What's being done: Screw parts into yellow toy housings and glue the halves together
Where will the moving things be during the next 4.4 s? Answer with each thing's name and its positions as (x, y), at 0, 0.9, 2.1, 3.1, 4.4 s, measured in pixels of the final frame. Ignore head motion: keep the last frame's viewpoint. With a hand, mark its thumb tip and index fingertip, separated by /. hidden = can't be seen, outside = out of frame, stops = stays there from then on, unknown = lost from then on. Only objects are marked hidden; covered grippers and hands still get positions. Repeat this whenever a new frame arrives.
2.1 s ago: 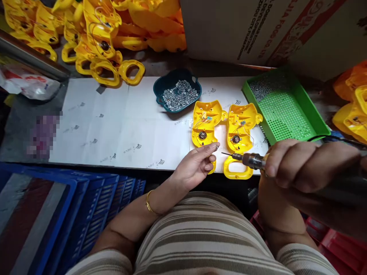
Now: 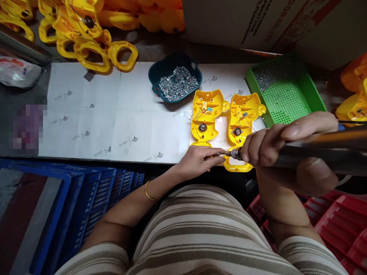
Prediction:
grey electric screwdriver: (315, 153) (317, 121) hidden (323, 133) (314, 139)
yellow toy housing half: (205, 124) (210, 128) stops
left hand: (223, 157)/(227, 155) (214, 153)/(205, 129) (210, 154)/(202, 130) (191, 91)/(192, 90) (216, 148)/(217, 148)
right hand: (311, 167)/(295, 140) (252, 131)/(260, 112) unknown

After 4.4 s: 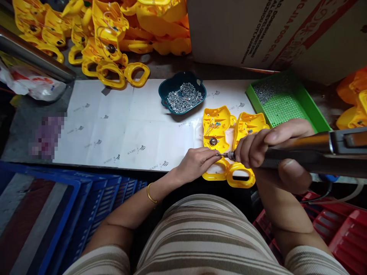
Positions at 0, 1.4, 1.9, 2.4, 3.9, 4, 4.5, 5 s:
grey electric screwdriver: (310, 151) (267, 128) hidden outside outside stops
blue glue gun: (329, 178) (329, 178) (329, 178) (329, 178) (299, 197) (299, 198) (286, 190) (282, 189)
yellow toy housing half: (216, 140) (213, 141) (214, 139) (210, 134) (202, 122) stops
yellow toy housing half: (244, 145) (244, 145) (244, 145) (266, 154) (214, 165) (212, 162) (210, 159) (208, 159)
left hand: (220, 157)/(221, 158) (212, 153)/(206, 129) (212, 148)/(202, 123) (224, 184)/(235, 173) (238, 178)/(239, 143) (239, 173)/(240, 141) stops
right hand: (288, 167)/(275, 145) (211, 148)/(218, 141) (345, 150)/(355, 132) (332, 138)/(327, 123) (266, 200)/(260, 189) (269, 200)/(260, 190) (267, 200)/(255, 190) (265, 199)/(254, 195)

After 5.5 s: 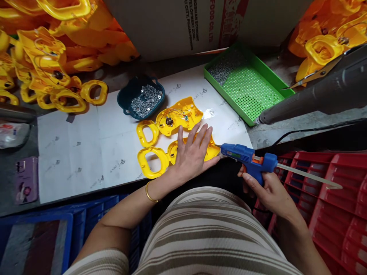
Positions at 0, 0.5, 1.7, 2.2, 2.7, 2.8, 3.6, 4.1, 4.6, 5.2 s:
blue glue gun: (251, 159) (250, 159) (234, 121) (232, 122) (231, 122) (232, 122) (284, 157) (318, 137) (309, 132) (309, 132)
yellow toy housing half: (178, 154) (178, 154) (183, 150) (183, 150) (183, 150) (183, 150) (183, 150) (183, 150) (187, 151) (179, 151)
left hand: (219, 155)/(212, 129) (219, 155)/(212, 129) (201, 123)/(188, 97) (202, 124)/(188, 98) (202, 125)/(189, 97) (202, 125)/(189, 97) (199, 124)/(186, 97) (198, 119)/(187, 90) (187, 143)/(174, 117) (168, 158)/(164, 144)
right hand: (243, 173)/(240, 175) (244, 175)/(241, 176) (223, 133)/(220, 136) (220, 131)/(221, 136) (221, 133)/(222, 138) (221, 133)/(222, 138) (256, 162)/(241, 158) (325, 136)/(310, 138) (304, 142)/(318, 126) (191, 160)/(189, 153)

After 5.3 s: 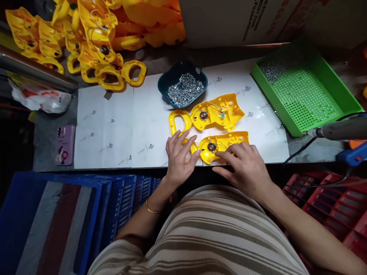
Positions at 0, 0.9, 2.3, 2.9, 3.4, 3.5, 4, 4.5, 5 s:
yellow toy housing half: (213, 148) (214, 149) (212, 148) (210, 155) (211, 162) (211, 162) (209, 159) stops
left hand: (198, 151)/(197, 137) (242, 144)/(242, 146) (244, 147)/(241, 149) (241, 155)/(241, 157) (247, 163)/(237, 152) (246, 162)/(236, 152) (234, 149)/(227, 138) (209, 130)/(207, 121) (213, 119)/(213, 111)
right hand: (215, 166)/(218, 155) (254, 141)/(251, 142) (254, 151)/(245, 142) (247, 153)/(238, 148) (246, 159)/(235, 150) (243, 158)/(234, 150) (246, 137)/(240, 137) (200, 100)/(205, 106) (232, 101)/(231, 103)

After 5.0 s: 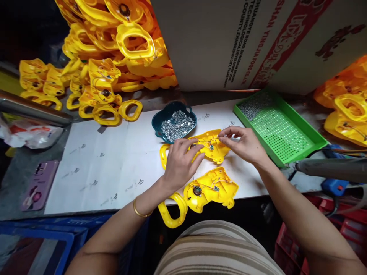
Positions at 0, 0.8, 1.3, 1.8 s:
left hand: (204, 154)/(204, 146) (222, 142)/(220, 141) (223, 142)/(217, 144) (222, 146)/(218, 149)
right hand: (220, 138)/(219, 139) (226, 141)/(224, 140) (227, 143)/(221, 138) (225, 145)/(217, 140)

